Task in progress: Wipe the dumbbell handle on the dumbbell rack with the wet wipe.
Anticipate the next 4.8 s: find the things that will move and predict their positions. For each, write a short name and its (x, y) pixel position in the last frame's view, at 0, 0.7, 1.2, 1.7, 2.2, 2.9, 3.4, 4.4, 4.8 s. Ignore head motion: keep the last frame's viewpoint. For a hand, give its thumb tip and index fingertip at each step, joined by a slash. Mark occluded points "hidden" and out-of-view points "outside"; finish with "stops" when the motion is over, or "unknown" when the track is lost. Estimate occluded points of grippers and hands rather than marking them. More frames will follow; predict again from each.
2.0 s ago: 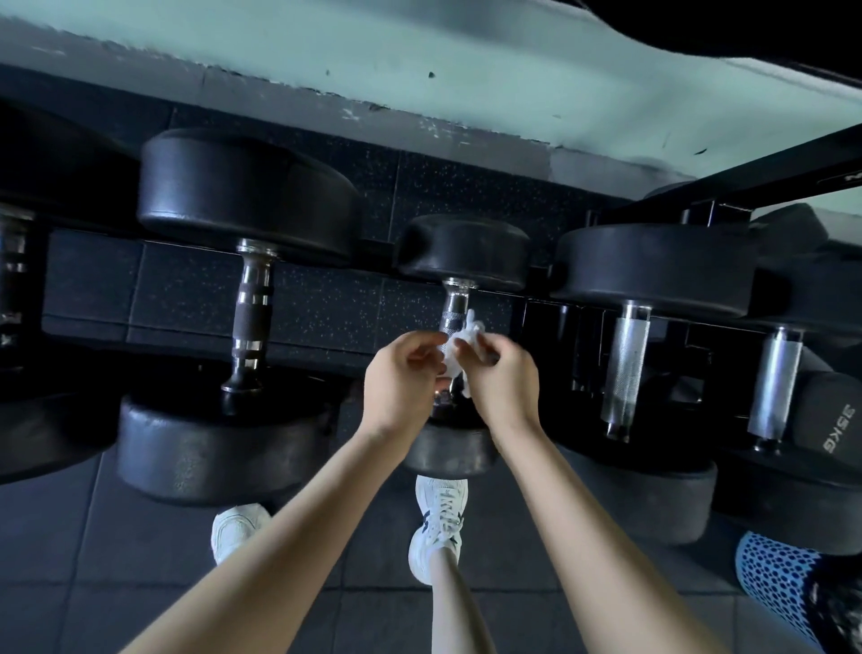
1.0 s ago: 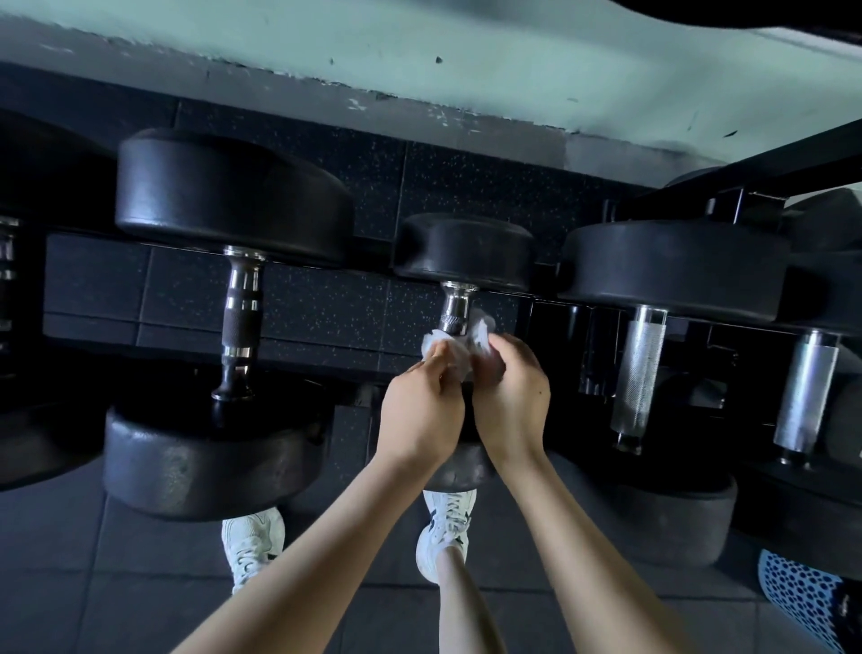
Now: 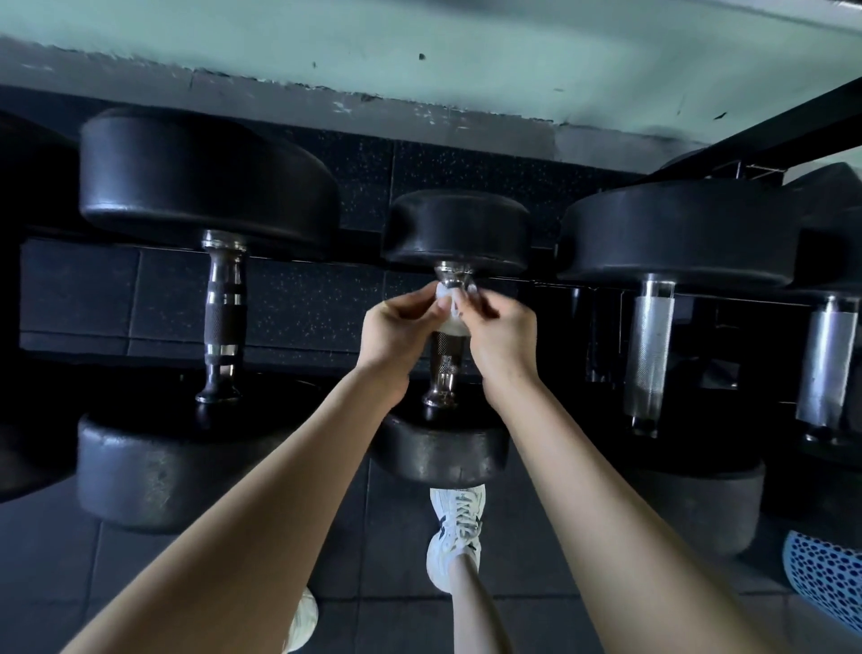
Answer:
white wet wipe: (454, 310) (446, 349) (447, 369) (450, 375) (447, 321) (359, 399) (176, 337) (214, 290) (226, 320)
left hand: (452, 300)/(444, 289) (448, 325)/(438, 317) (444, 345)/(435, 340) (443, 380)/(435, 362) (450, 304)/(444, 297) (336, 367)/(336, 360) (76, 292)/(86, 291) (195, 265)/(220, 273) (221, 298)/(229, 315)
right hand: (452, 287)/(450, 298) (449, 322)/(452, 333) (444, 343)/(453, 368) (437, 372)/(458, 379) (460, 299)/(456, 326) (403, 379)/(401, 381) (250, 315)/(252, 333) (234, 294)/(216, 297) (236, 303)/(237, 302)

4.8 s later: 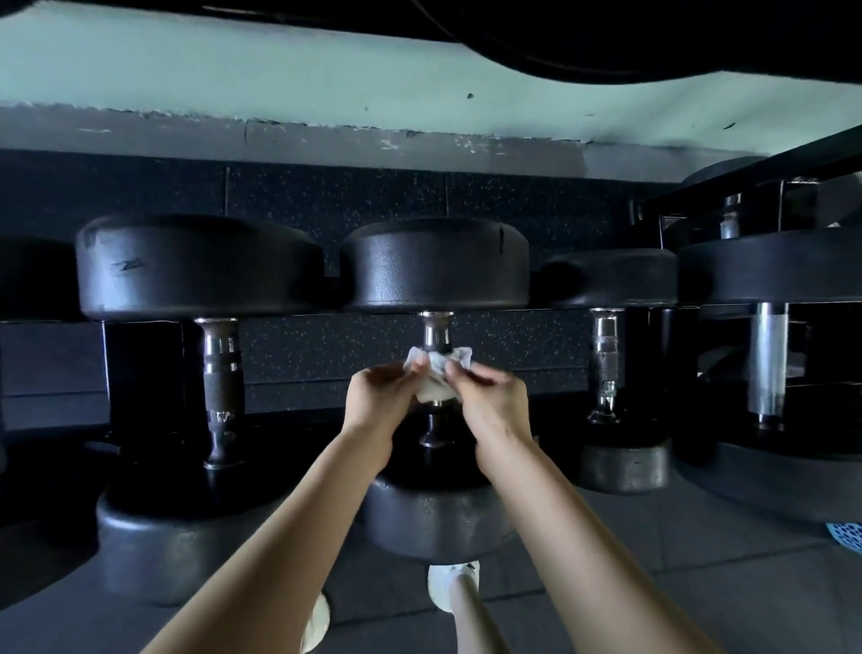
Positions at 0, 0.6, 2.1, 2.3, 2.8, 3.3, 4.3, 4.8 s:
white wet wipe: (436, 373) (437, 358) (452, 378) (429, 349) (451, 377) (444, 377) (412, 369) (419, 410)
left hand: (429, 355)/(435, 369) (438, 333)/(441, 345) (405, 472)/(367, 435) (406, 470)/(374, 436) (415, 504)/(406, 447) (411, 502)/(418, 447) (414, 499)/(417, 448) (411, 490)/(409, 427)
right hand: (445, 358)/(442, 357) (436, 342)/(438, 345) (447, 366)/(450, 368) (432, 360)/(444, 344) (436, 397)/(451, 373) (426, 402)/(434, 382) (454, 403)/(421, 407) (436, 399)/(415, 403)

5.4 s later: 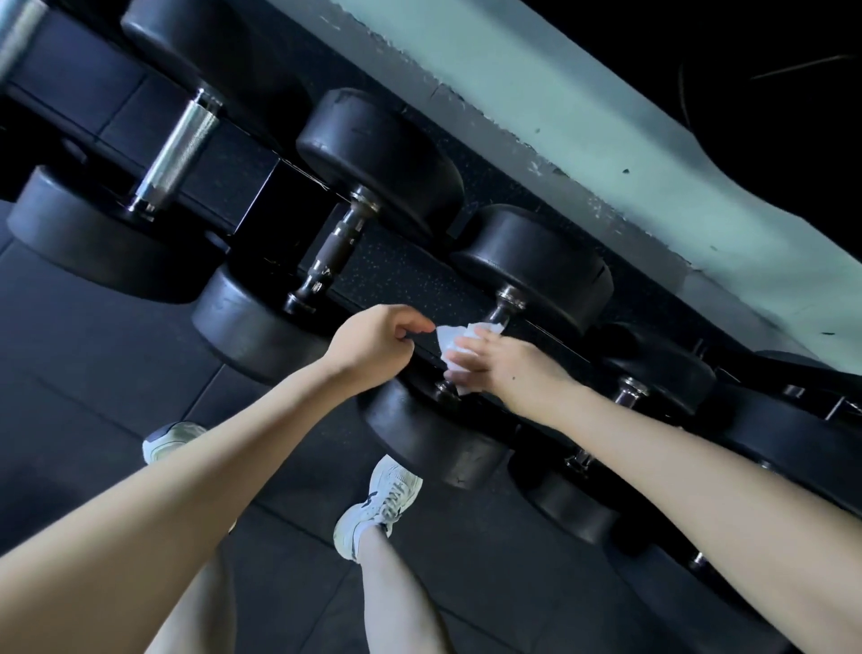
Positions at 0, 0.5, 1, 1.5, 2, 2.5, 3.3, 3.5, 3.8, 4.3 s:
white wet wipe: (461, 345) (459, 369) (451, 352) (338, 260) (329, 265) (330, 268) (328, 271) (335, 262) (330, 270) (340, 267)
left hand: (402, 338)/(436, 324) (430, 410)/(437, 388) (389, 374)/(411, 369) (172, 233)/(204, 238) (261, 237)/(277, 235) (314, 251)/(329, 251) (334, 251)/(333, 243) (346, 227)/(342, 229) (337, 256)/(336, 243) (348, 246)/(342, 239)
right hand: (476, 377)/(463, 380) (469, 362)/(465, 377) (464, 346)/(444, 356) (352, 240)/(330, 257) (327, 249)/(355, 259) (346, 281)/(350, 262) (335, 270)/(322, 279) (358, 245)/(345, 256) (346, 272)/(328, 279) (353, 251)/(360, 254)

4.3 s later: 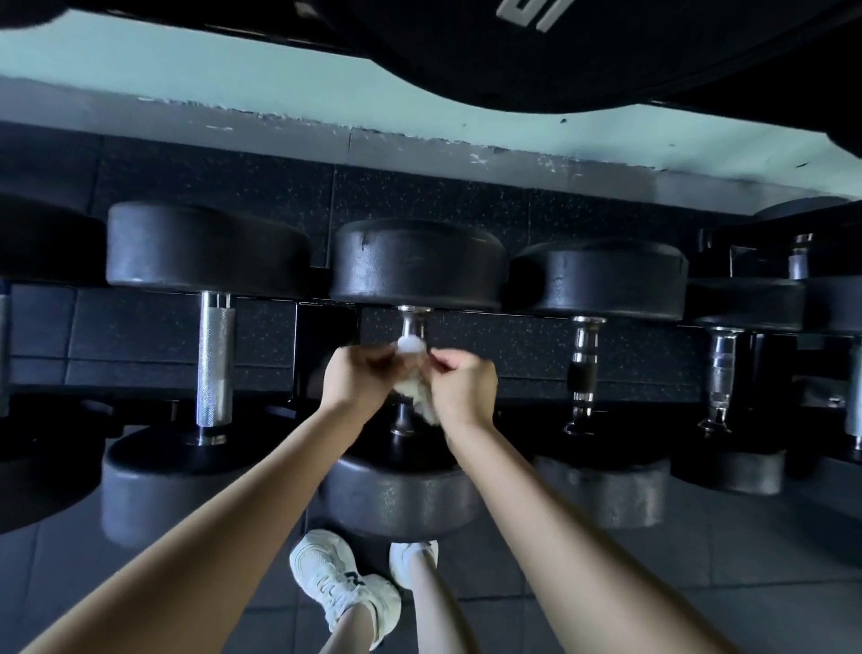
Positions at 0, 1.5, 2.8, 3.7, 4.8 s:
white wet wipe: (416, 376) (436, 414) (440, 350) (397, 360) (397, 375)
left hand: (416, 355)/(399, 347) (419, 421)/(420, 397) (358, 384)/(330, 353) (357, 383)/(330, 354) (312, 395)/(292, 370)
right hand: (421, 356)/(425, 352) (446, 394)/(441, 374) (439, 354)/(434, 330) (418, 365)/(388, 350) (402, 377)/(393, 368)

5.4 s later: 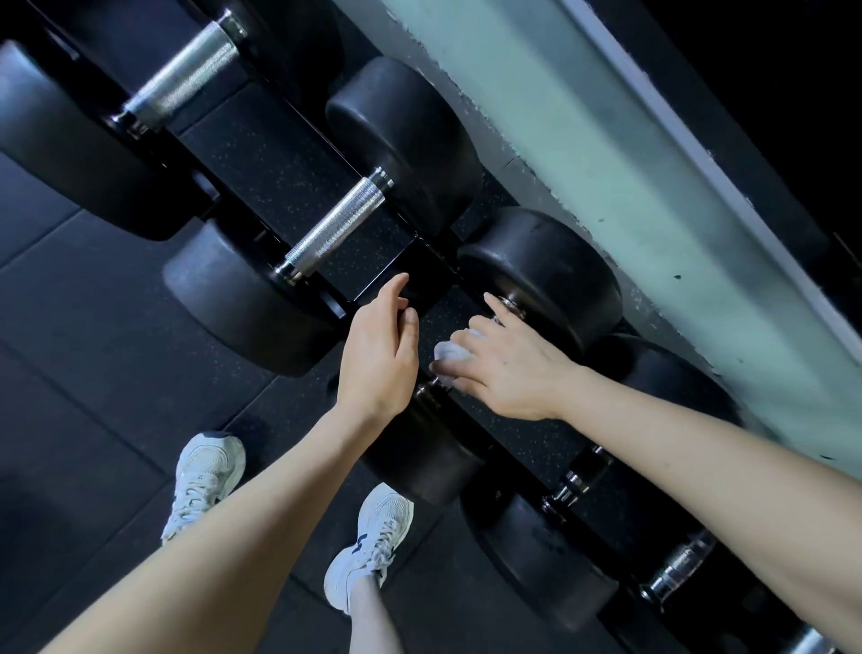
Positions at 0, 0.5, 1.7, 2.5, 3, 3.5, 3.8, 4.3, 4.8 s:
white wet wipe: (451, 353) (459, 345) (251, 302) (327, 236) (341, 232) (335, 236) (366, 204) (367, 206) (358, 207)
left hand: (407, 308)/(404, 274) (415, 308)/(406, 272) (176, 239)/(190, 233) (318, 205)/(308, 220) (351, 221)/(351, 224) (345, 223)/(345, 226) (379, 192)/(375, 196) (384, 188)/(375, 187) (371, 193)/(364, 203)
right hand: (450, 379)/(445, 365) (460, 368)/(459, 357) (327, 281)/(320, 285) (362, 252)/(391, 248) (363, 221)/(348, 228) (344, 225)/(353, 230) (379, 187)/(394, 205) (386, 183)/(404, 206) (375, 193)/(394, 210)

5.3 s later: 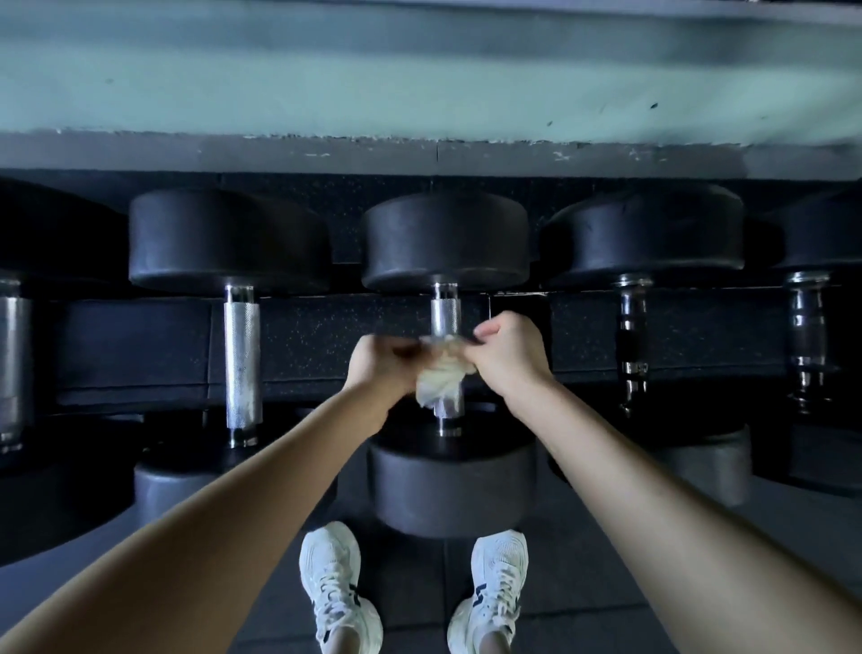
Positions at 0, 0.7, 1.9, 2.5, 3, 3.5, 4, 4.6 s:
white wet wipe: (443, 371) (470, 388) (466, 349) (465, 355) (418, 344) (431, 335) (434, 365) (449, 388)
left hand: (446, 345)/(441, 355) (458, 379)/(484, 374) (453, 435)/(430, 436) (453, 460)/(430, 445) (434, 455)/(408, 441) (432, 441)/(407, 431) (427, 433)/(406, 423) (409, 451)/(405, 433)
right hand: (445, 346)/(469, 335) (460, 351)/(476, 333) (446, 323)/(450, 320) (454, 343)/(450, 332) (445, 352)/(418, 343) (454, 353)/(417, 371) (470, 376)/(444, 387) (457, 379)/(410, 390)

